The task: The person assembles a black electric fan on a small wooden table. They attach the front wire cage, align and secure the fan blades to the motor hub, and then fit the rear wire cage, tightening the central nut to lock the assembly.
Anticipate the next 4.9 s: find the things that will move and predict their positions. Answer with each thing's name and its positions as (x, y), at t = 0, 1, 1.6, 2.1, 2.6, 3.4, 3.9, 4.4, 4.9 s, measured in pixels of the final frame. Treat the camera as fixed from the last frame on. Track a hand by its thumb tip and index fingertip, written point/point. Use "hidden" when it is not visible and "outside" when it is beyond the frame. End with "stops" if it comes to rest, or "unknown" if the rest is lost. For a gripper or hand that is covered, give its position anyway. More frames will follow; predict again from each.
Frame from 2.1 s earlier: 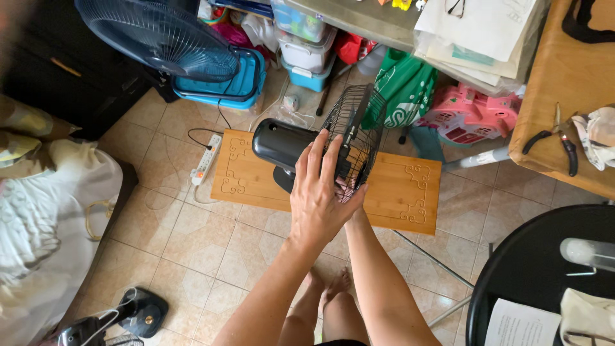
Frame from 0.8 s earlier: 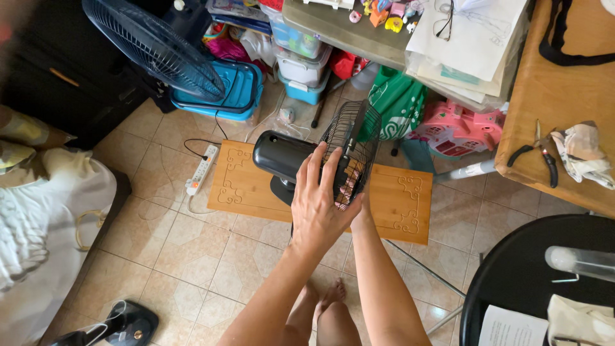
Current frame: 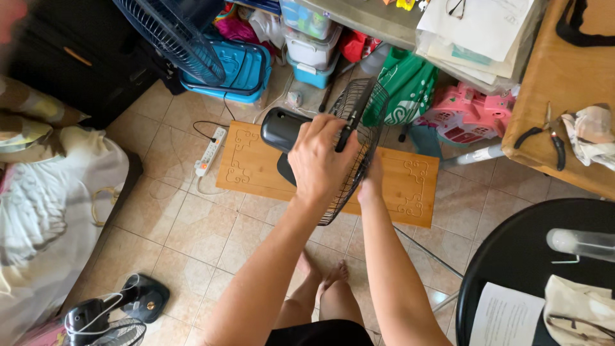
small black desk fan: (327, 146) (328, 157) (326, 160) (348, 153) (389, 157) (411, 151) (419, 145) (425, 139) (427, 135)
black-handled needle-nose pliers: (547, 133) (547, 133) (547, 133) (547, 133) (547, 133) (547, 133) (547, 133) (547, 133) (521, 138)
left hand: (353, 132)/(342, 125) (359, 131)/(344, 127) (361, 124)/(348, 115) (331, 165)/(319, 154) (412, 133)/(433, 111) (421, 120)/(432, 107) (434, 109)/(444, 96) (443, 109)/(453, 98) (439, 107)/(450, 95)
right hand: (374, 146)/(362, 143) (339, 145)/(360, 134) (347, 140)/(364, 142) (380, 135)/(395, 133) (424, 155)/(431, 143) (435, 138)/(440, 123) (452, 125)/(462, 110) (501, 106)/(493, 103) (512, 155)/(531, 140)

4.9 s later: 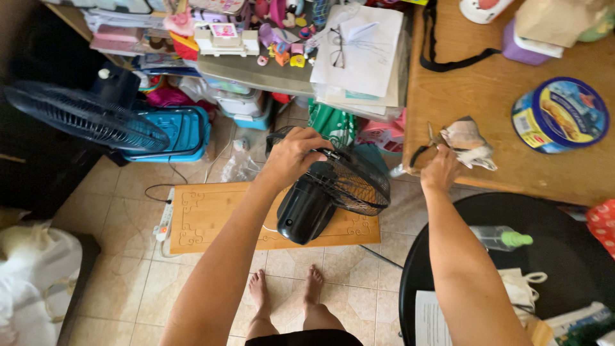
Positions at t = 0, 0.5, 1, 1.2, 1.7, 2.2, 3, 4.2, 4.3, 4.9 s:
black-handled needle-nose pliers: (430, 147) (429, 146) (370, 187) (369, 193) (364, 185) (365, 185) (363, 185) (368, 184) (365, 183) (365, 174)
right hand: (429, 163)/(439, 148) (435, 155)/(440, 147) (371, 182)/(370, 187) (368, 182)/(370, 193) (360, 175)/(363, 188) (360, 176)/(364, 188) (357, 174)/(363, 183) (362, 176)/(365, 178) stops

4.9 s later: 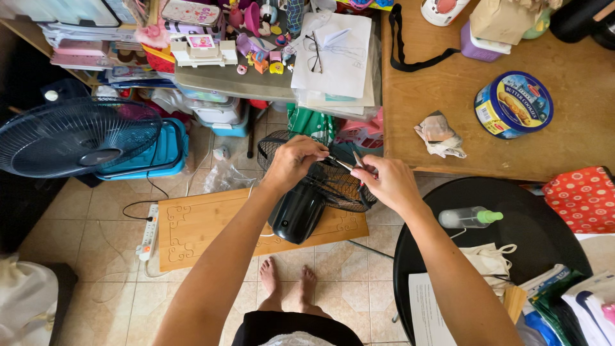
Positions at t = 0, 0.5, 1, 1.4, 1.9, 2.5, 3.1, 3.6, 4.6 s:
black-handled needle-nose pliers: (359, 170) (358, 183) (357, 169) (356, 167) (356, 167) (364, 185) (357, 169) (356, 168) (364, 186)

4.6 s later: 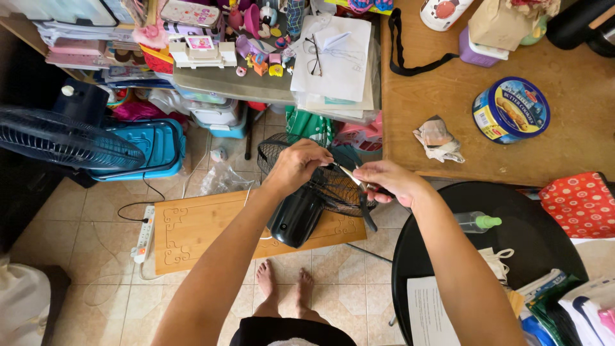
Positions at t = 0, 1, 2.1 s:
black-handled needle-nose pliers: (363, 187) (358, 173) (355, 173)

